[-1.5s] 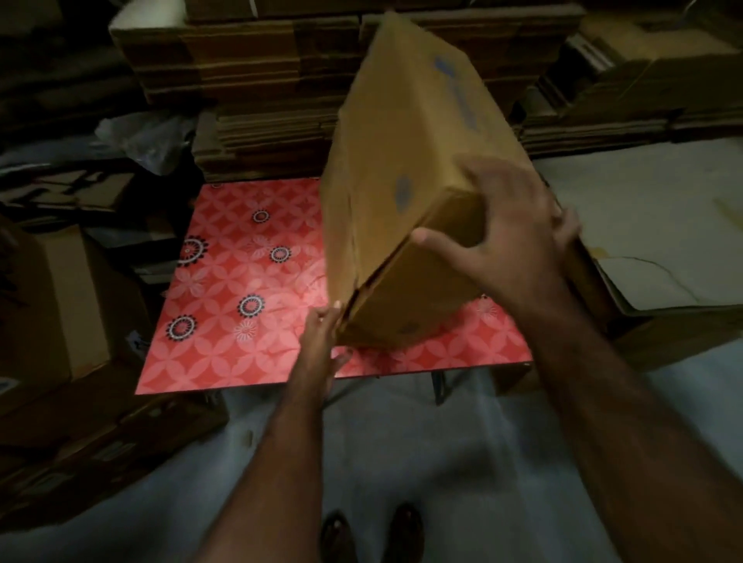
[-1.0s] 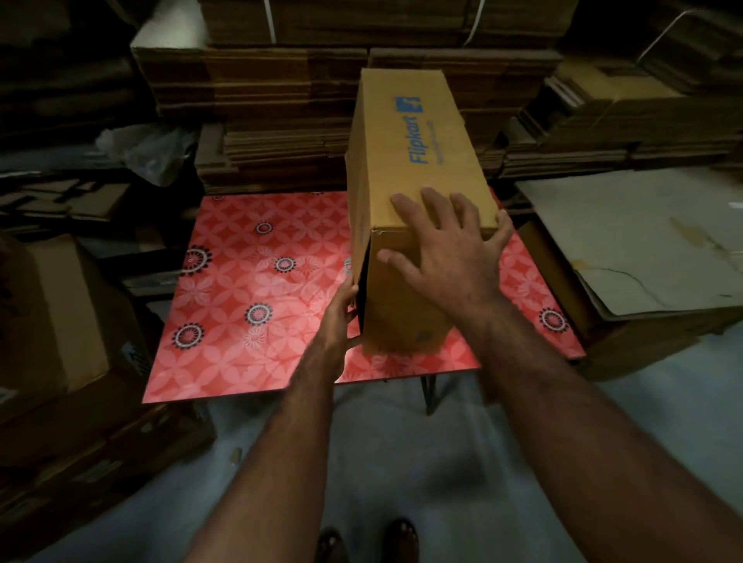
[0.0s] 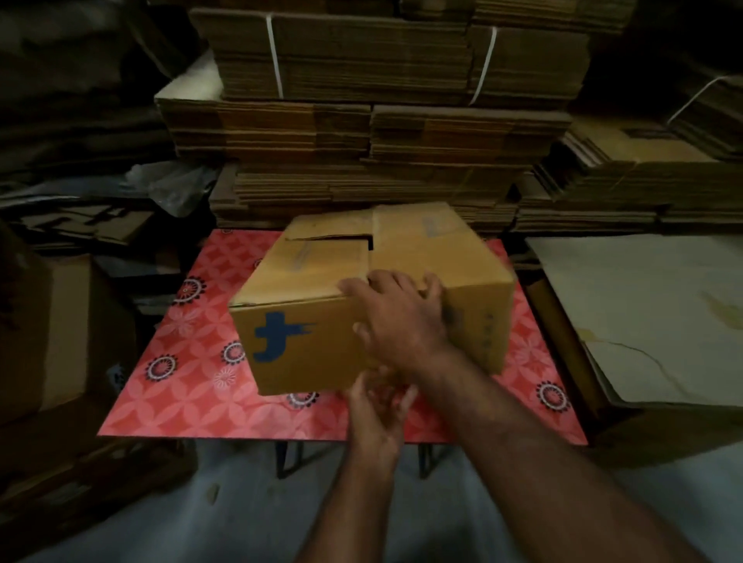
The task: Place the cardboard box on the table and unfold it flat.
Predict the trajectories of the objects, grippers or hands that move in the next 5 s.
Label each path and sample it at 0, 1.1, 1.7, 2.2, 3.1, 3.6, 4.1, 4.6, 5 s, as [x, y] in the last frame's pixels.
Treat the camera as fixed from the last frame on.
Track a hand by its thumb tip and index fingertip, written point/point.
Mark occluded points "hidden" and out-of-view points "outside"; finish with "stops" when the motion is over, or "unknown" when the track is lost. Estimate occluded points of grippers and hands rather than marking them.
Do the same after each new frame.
brown Flipkart cardboard box: [374, 290] [385, 293] [350, 290] [379, 297] [385, 314] [387, 307] [400, 301] [382, 299] [374, 308]
left hand: [380, 370]/[386, 371] [312, 267]/[284, 275] [345, 223]/[313, 211] [385, 274]/[377, 245] [328, 322]/[300, 311] [363, 293]/[324, 284] [315, 256]/[320, 228] [204, 252]/[200, 240] [249, 268]/[259, 285]
right hand: [353, 319]/[341, 273] [426, 276]/[472, 264] [399, 322]/[410, 324] [389, 356]/[407, 368] [367, 302]/[380, 281] [380, 260]/[385, 266] [388, 252]/[392, 260] [382, 282]/[388, 285] [372, 258]/[380, 268]

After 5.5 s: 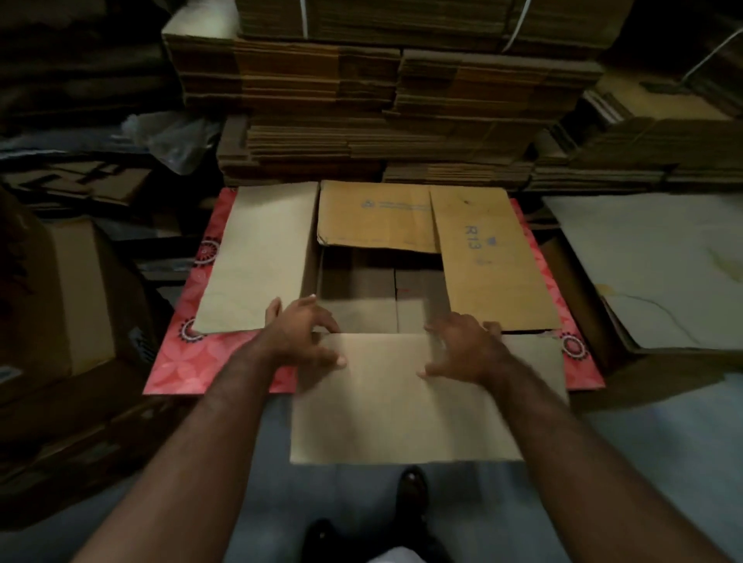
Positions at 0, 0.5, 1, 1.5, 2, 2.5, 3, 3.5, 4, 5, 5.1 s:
brown Flipkart cardboard box: [389, 304] [380, 297] [394, 295] [401, 293] [392, 275] [399, 268] [404, 291] [452, 339] [439, 237] [445, 194] [443, 196]
left hand: [345, 358]/[337, 337] [341, 298]/[315, 305] [416, 300]/[392, 298] [402, 297]/[387, 282] [402, 292]/[384, 290] [408, 285]/[393, 292] [343, 346]/[335, 335] [367, 209]/[388, 177] [403, 144]/[370, 129] [323, 207]/[289, 178] [316, 208]/[289, 180]
right hand: [420, 369]/[428, 327] [443, 293]/[460, 264] [515, 323]/[525, 306] [427, 293]/[436, 248] [425, 215]/[430, 169] [414, 249]/[425, 218] [444, 352]/[456, 336] [512, 211]/[525, 194] [474, 152]/[480, 134] [459, 303]/[461, 219] [470, 292]/[467, 219]

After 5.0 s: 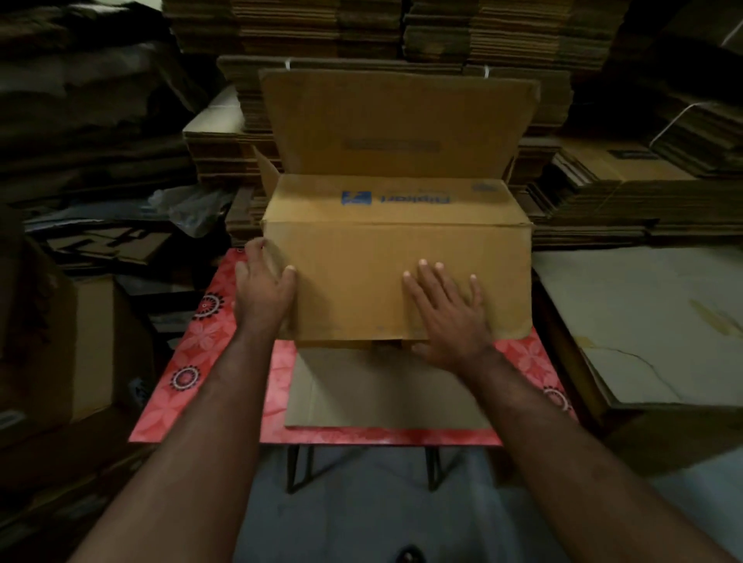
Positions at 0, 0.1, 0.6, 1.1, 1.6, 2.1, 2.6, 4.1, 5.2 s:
brown Flipkart cardboard box: [397, 255] [393, 258] [390, 289] [398, 276] [388, 284] [399, 285] [401, 288] [323, 327] [350, 332]
left hand: [289, 268]/[262, 244] [281, 269]/[260, 246] [348, 183]/[319, 124] [373, 237]/[374, 201] [368, 233]/[363, 186] [367, 233]/[366, 189] [256, 250]/[233, 236] [160, 401]/[168, 408] [211, 403]/[221, 416]
right hand: [417, 354]/[414, 277] [425, 344]/[417, 277] [449, 166]/[456, 126] [415, 236]/[427, 206] [489, 272]/[492, 189] [465, 239]/[491, 169] [435, 220]/[425, 182] [287, 306]/[300, 295] [404, 398]/[419, 407]

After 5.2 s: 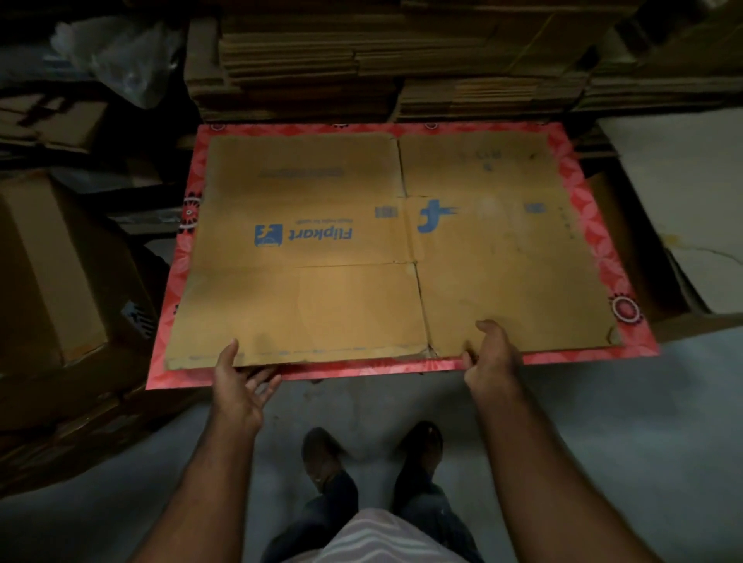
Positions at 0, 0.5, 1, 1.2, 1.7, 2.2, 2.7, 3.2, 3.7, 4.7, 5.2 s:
brown Flipkart cardboard box: [401, 246] [390, 205] [385, 222] [383, 221] [373, 218] [386, 121] [601, 28] outside [695, 217] [713, 215] [719, 215]
left hand: [239, 343]/[252, 351] [284, 264]/[294, 277] [334, 300]/[319, 297] [327, 294]/[323, 294] [322, 295]/[319, 286] [312, 187]/[309, 176] outside outside [723, 304]/[701, 297] outside/[717, 301] [731, 309]/outside
right hand: [473, 323]/[486, 330] [497, 250]/[489, 257] [471, 302]/[478, 290] [485, 292]/[489, 289] [514, 272]/[518, 264] [721, 169]/[730, 152] outside outside outside outside outside

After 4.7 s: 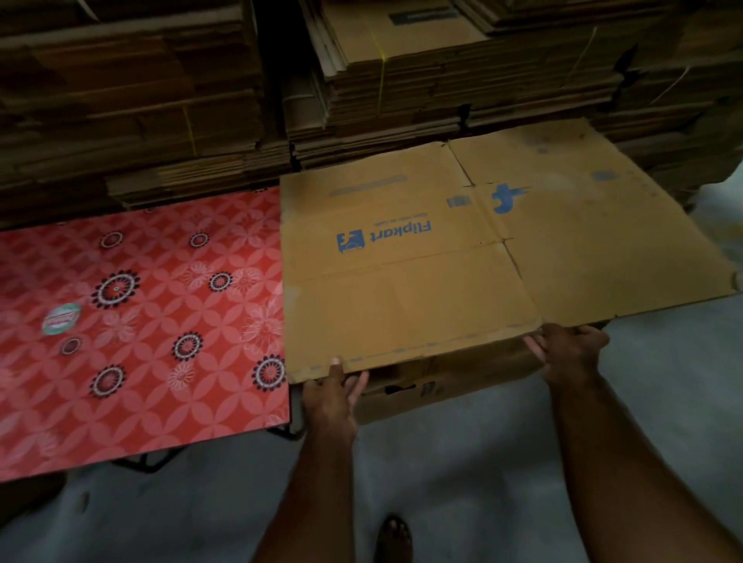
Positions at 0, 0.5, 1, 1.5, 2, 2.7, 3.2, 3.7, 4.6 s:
brown Flipkart cardboard box: [476, 244] [475, 248] [277, 278] stops
left hand: [338, 362]/[328, 355] [326, 363]/[353, 385] [220, 329]/[241, 357] outside outside unknown
right hand: [538, 328]/[570, 325] [539, 331]/[556, 337] [354, 308]/[389, 296] outside outside outside outside outside outside

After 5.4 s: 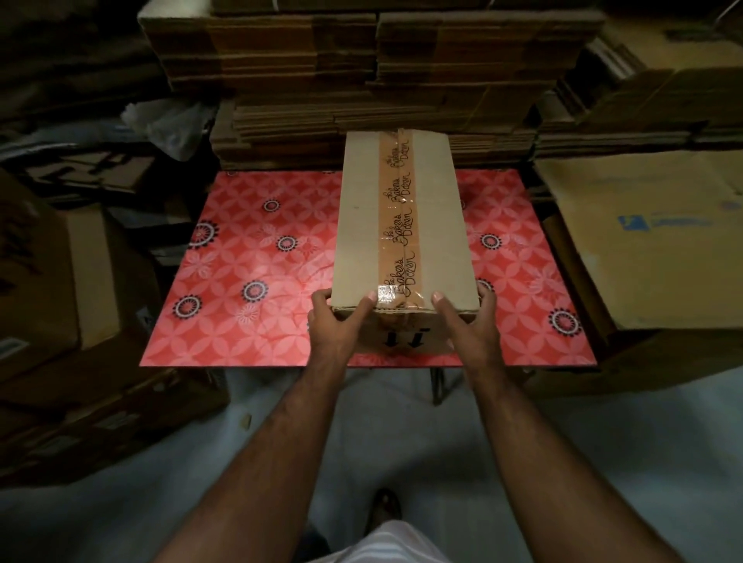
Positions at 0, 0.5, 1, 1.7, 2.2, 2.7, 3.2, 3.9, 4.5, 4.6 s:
taped Baker's Dozen cardboard box: [402, 238] [421, 229] [395, 237] [400, 244] [385, 243] [389, 239] [390, 242] [370, 224] [383, 237] [386, 235]
left hand: [378, 292]/[339, 289] [347, 318]/[341, 322] [311, 361]/[314, 318] [347, 348]/[341, 306] [404, 369]/[400, 336] [388, 355]/[378, 333] [339, 223]/[324, 222] [374, 171]/[342, 160] [376, 193]/[356, 155] [347, 200]/[315, 169]
right hand: [436, 294]/[472, 279] [367, 288]/[407, 234] [314, 323]/[332, 272] [397, 352]/[445, 316] [374, 302]/[363, 246] [382, 311]/[375, 278] [414, 222]/[441, 211] [408, 192]/[422, 211] [390, 227]/[407, 226] [376, 229]/[394, 206]

